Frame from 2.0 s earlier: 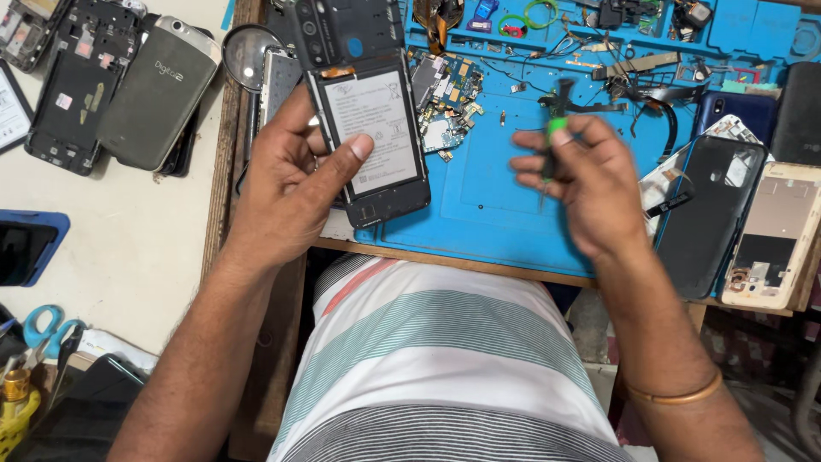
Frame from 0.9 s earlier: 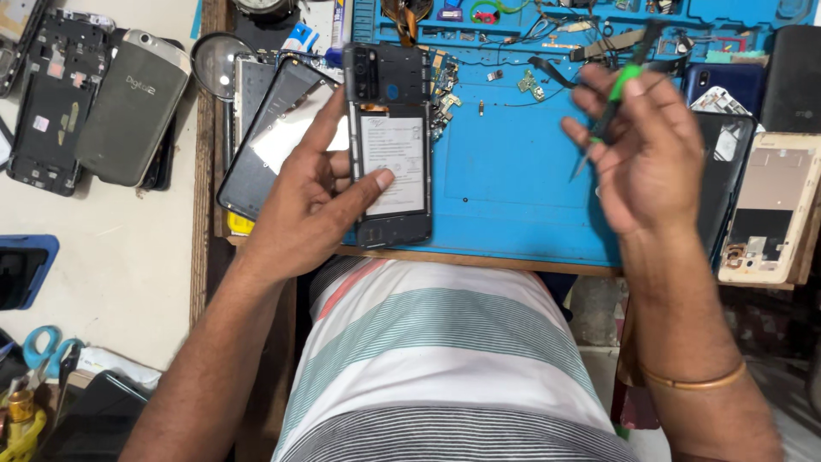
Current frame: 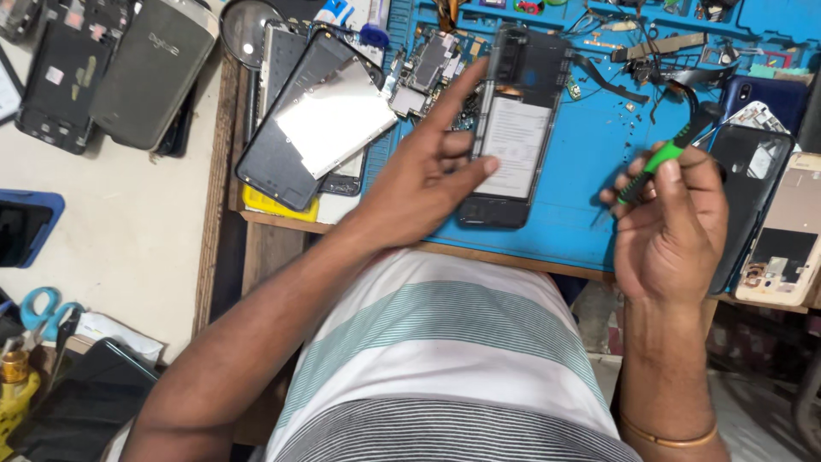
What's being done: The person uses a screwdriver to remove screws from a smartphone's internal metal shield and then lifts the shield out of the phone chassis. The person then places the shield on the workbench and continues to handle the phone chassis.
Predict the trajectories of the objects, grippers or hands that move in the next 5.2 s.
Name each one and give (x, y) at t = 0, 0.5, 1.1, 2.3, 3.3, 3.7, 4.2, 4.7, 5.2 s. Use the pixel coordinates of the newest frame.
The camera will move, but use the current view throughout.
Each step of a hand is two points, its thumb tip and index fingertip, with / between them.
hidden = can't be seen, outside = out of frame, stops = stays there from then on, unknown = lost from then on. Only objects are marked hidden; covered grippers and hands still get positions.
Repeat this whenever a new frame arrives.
green and black screwdriver: (658, 163) (659, 164) (637, 187) (589, 185) (564, 192) (564, 198) (553, 211) (553, 206) (626, 189)
left hand: (491, 168)/(474, 61) (506, 191)/(503, 120) (502, 222)/(507, 181) (483, 223)/(482, 190) (480, 223)/(478, 193) (478, 224)/(479, 192) (470, 221)/(480, 190) (476, 225)/(482, 188) (480, 220)/(485, 189)
right hand: (668, 168)/(659, 166) (635, 176)/(726, 141) (615, 194)/(703, 172) (570, 193)/(647, 177) (546, 197)/(606, 193) (546, 200)/(610, 197) (528, 216)/(595, 204) (530, 213)/(599, 198) (603, 199)/(694, 162)

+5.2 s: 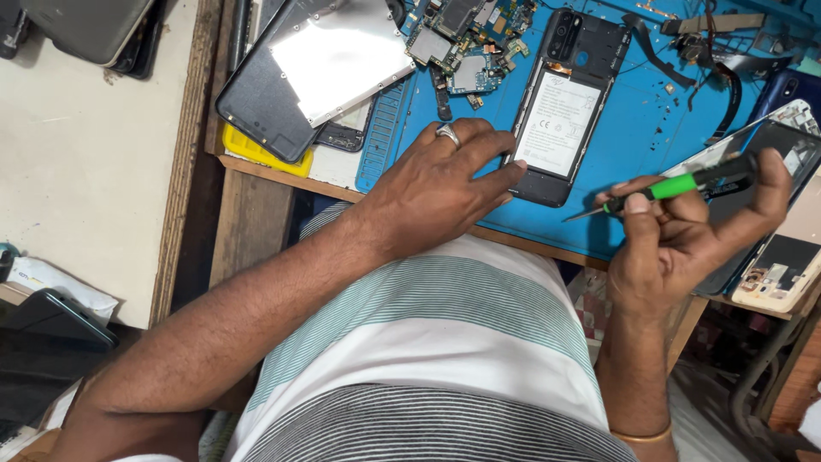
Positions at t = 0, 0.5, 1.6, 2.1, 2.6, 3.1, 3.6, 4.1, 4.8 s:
open black smartphone chassis with white battery: (564, 109) (564, 109) (564, 109) (564, 109) (564, 109) (577, 105) (589, 102) (594, 101) (598, 94)
green and black screwdriver: (666, 190) (647, 172) (593, 156) (638, 150) (635, 155) (643, 151) (653, 148) (641, 171) (632, 164)
left hand: (502, 206)/(513, 172) (510, 213)/(516, 170) (514, 211)/(511, 172) (520, 213)/(521, 132) (552, 153)/(527, 73) (570, 156)/(563, 69) (569, 150)/(565, 122) (547, 173)/(560, 155) (543, 180)/(559, 151)
right hand: (637, 197)/(752, 172) (628, 183)/(662, 156) (544, 218)/(575, 199) (556, 216)/(603, 163) (566, 217)/(601, 161) (566, 217)/(608, 158) (565, 216)/(618, 154) (574, 223)/(608, 183) (573, 209)/(600, 179)

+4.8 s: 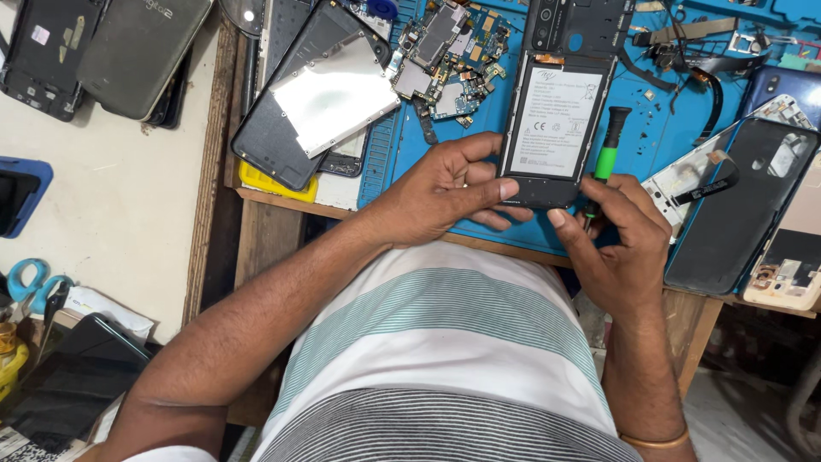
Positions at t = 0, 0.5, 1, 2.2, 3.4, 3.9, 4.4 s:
green and black screwdriver: (604, 164) (606, 172) (609, 173) (646, 177) (605, 192) (577, 178) (593, 186)
left hand: (511, 185)/(531, 158) (505, 178)/(532, 162) (508, 178)/(533, 164) (517, 212)/(523, 169) (516, 208)/(522, 171) (513, 188)/(523, 149) (517, 191)/(530, 146)
right hand: (554, 212)/(576, 181) (551, 220)/(578, 189) (553, 223)/(577, 193) (595, 182)/(759, 162) (568, 202)/(661, 184) (544, 188)/(622, 168) (554, 191)/(629, 176)

